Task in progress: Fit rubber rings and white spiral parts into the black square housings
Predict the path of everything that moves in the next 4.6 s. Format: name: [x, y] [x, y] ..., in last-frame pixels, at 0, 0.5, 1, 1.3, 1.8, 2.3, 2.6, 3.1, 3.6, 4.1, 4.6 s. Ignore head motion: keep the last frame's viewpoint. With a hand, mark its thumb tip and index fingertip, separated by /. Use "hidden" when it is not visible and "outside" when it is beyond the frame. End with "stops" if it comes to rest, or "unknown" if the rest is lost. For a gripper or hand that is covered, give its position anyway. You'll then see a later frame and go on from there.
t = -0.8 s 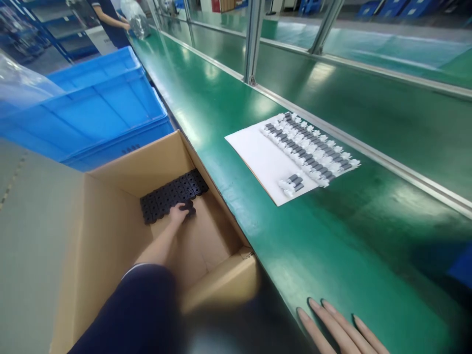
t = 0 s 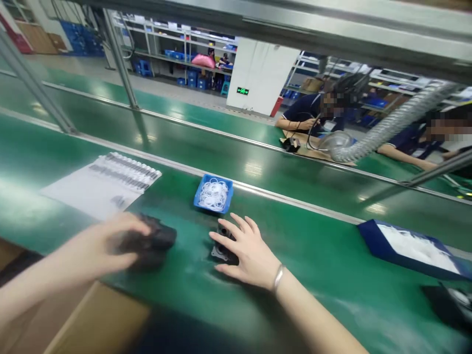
first bunch of black square housings: [224, 246] [236, 261] [238, 261] [249, 260] [249, 260] [249, 260] [249, 260] [249, 260] [248, 257] [246, 251] [244, 248]
second bunch of black square housings: [150, 243] [205, 241] [210, 240] [199, 233] [193, 230] [191, 229] [190, 228] [192, 227] [206, 235] [206, 236] [203, 233]
left hand: [149, 247]/[158, 234] [201, 247]/[209, 235] [203, 239]/[214, 231] [177, 219]/[187, 215] [185, 255]/[187, 248] [192, 254]/[190, 249] [172, 254]/[174, 227] [177, 259]/[177, 217] [207, 272]/[221, 227] [209, 267]/[219, 231] [210, 274]/[215, 227]
right hand: [217, 269]/[211, 236] [235, 276]/[224, 252] [224, 249]/[221, 237] [213, 237]/[216, 234] [218, 233]/[220, 233] [215, 236]/[217, 238] [216, 236]/[215, 238] [227, 233]/[220, 225] [238, 277]/[238, 238] [234, 271]/[230, 239] [234, 268]/[231, 236]

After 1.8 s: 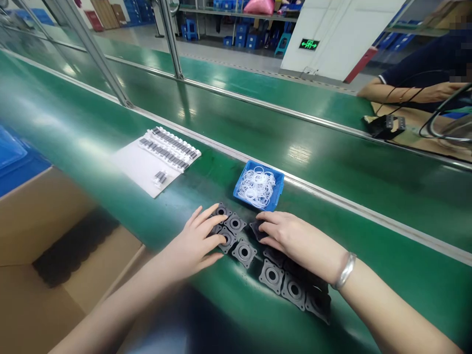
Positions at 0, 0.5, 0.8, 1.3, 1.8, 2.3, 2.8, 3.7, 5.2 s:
first bunch of black square housings: [297, 281] [297, 281] [297, 281] [297, 281] [295, 279] [294, 272] [293, 269] [278, 257] [278, 257]
second bunch of black square housings: [232, 234] [231, 232] [230, 231] [233, 233] [248, 242] [248, 244] [244, 238] [226, 231] [226, 231]
bunch of white rubber rings: hidden hidden hidden hidden hidden hidden hidden [256, 185] [224, 193]
left hand: [219, 253]/[222, 246] [227, 254]/[225, 247] [206, 248]/[212, 222] [211, 253]/[215, 211] [241, 277]/[264, 232] [243, 272]/[260, 235] [244, 279]/[255, 228] [231, 251]/[232, 210] [226, 190]/[227, 188]
right hand: [259, 238]/[261, 237] [256, 242]/[257, 242] [257, 243]/[254, 242] [273, 246]/[264, 231] [277, 294]/[285, 250] [273, 286]/[273, 248] [273, 281]/[275, 245] [251, 194]/[254, 191] [243, 198]/[238, 192]

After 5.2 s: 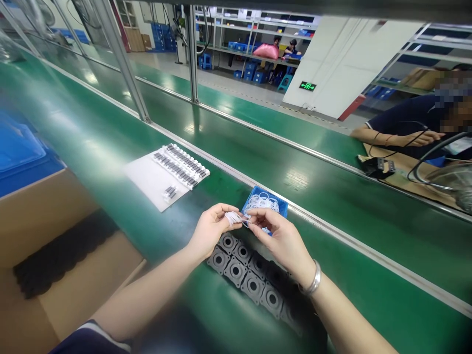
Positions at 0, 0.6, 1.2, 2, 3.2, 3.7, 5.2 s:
bunch of white rubber rings: [234, 217] [215, 267] [219, 271] [224, 277] [232, 261] [232, 280] [249, 275]
left hand: [237, 215]/[236, 212] [212, 261]/[223, 261] [218, 263]/[227, 263] [223, 269]/[233, 270] [231, 255]/[239, 255] [231, 271]/[241, 269] [247, 268]/[258, 267]
right hand: [252, 225]/[247, 218] [236, 237]/[231, 235] [249, 261]/[233, 244] [237, 280]/[239, 280] [241, 264]/[243, 266] [246, 248]/[247, 252] [262, 276]/[265, 282]

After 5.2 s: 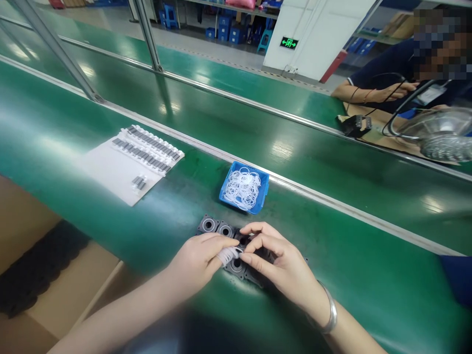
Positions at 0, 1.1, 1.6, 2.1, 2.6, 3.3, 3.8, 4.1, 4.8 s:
bunch of white rubber rings: [229, 256] [238, 260] [248, 271] [259, 281] [262, 283] [269, 275] [280, 278] [288, 281] hidden
left hand: [226, 249]/[238, 246] [237, 255]/[247, 252] [253, 265]/[263, 261] [254, 272]/[266, 269] [258, 275]/[268, 273] [266, 268]/[281, 266] [274, 284]/[282, 280] [284, 275]/[295, 272] [303, 293]/[308, 289]
right hand: [243, 254]/[246, 259] [260, 263]/[254, 250] [271, 267]/[271, 272] [273, 248]/[272, 250] [290, 265]/[273, 251] [295, 261]/[295, 267] [305, 267]/[287, 254] [309, 287]/[308, 279] [313, 264]/[312, 269]

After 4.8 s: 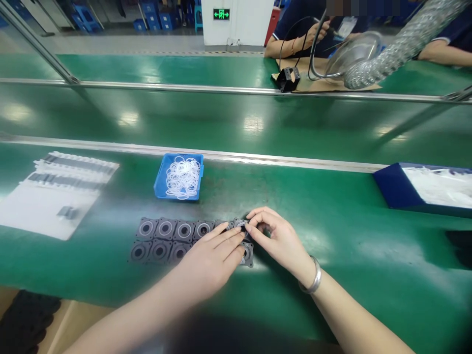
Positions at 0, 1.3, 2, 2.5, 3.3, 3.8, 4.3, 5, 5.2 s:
bunch of white rubber rings: hidden [195, 262] [117, 292] [121, 292] [129, 293] [138, 290] [139, 283] [176, 278] [168, 285]
left hand: [236, 255]/[245, 249] [192, 257]/[203, 252] [114, 285]/[127, 272] [119, 285]/[132, 272] [128, 284]/[141, 273] [136, 283]/[150, 272] [136, 276]/[147, 267] [167, 289]/[179, 277] [161, 288]/[175, 278]
right hand: [248, 225]/[250, 229] [210, 256]/[209, 251] [131, 247]/[134, 248] [150, 247]/[131, 241] [155, 246]/[159, 247] [170, 247]/[154, 243] [165, 261]/[167, 263] [194, 248]/[177, 246] [191, 254]/[178, 245]

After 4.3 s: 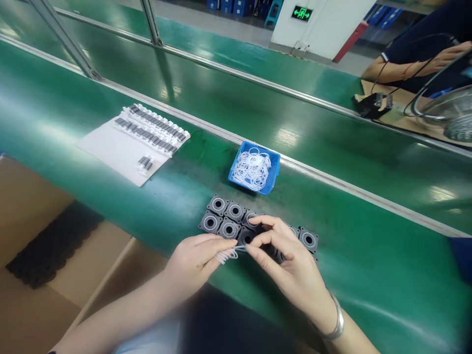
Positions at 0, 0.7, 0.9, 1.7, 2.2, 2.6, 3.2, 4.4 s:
bunch of white rubber rings: [228, 256] [244, 262] [245, 267] hidden hidden [273, 274] [286, 289] hidden
left hand: [225, 248]/[235, 244] [236, 268]/[247, 263] [239, 267]/[251, 263] [254, 276]/[269, 270] [255, 278]/[266, 272] [276, 268]/[284, 264] [281, 284]/[292, 282] [299, 291]/[313, 290]
right hand: [254, 245]/[254, 248] [271, 243]/[254, 235] [276, 248]/[267, 235] [280, 249]/[278, 245] [293, 261]/[279, 252] [298, 279]/[297, 268] [303, 258]/[303, 260] [327, 270]/[326, 272]

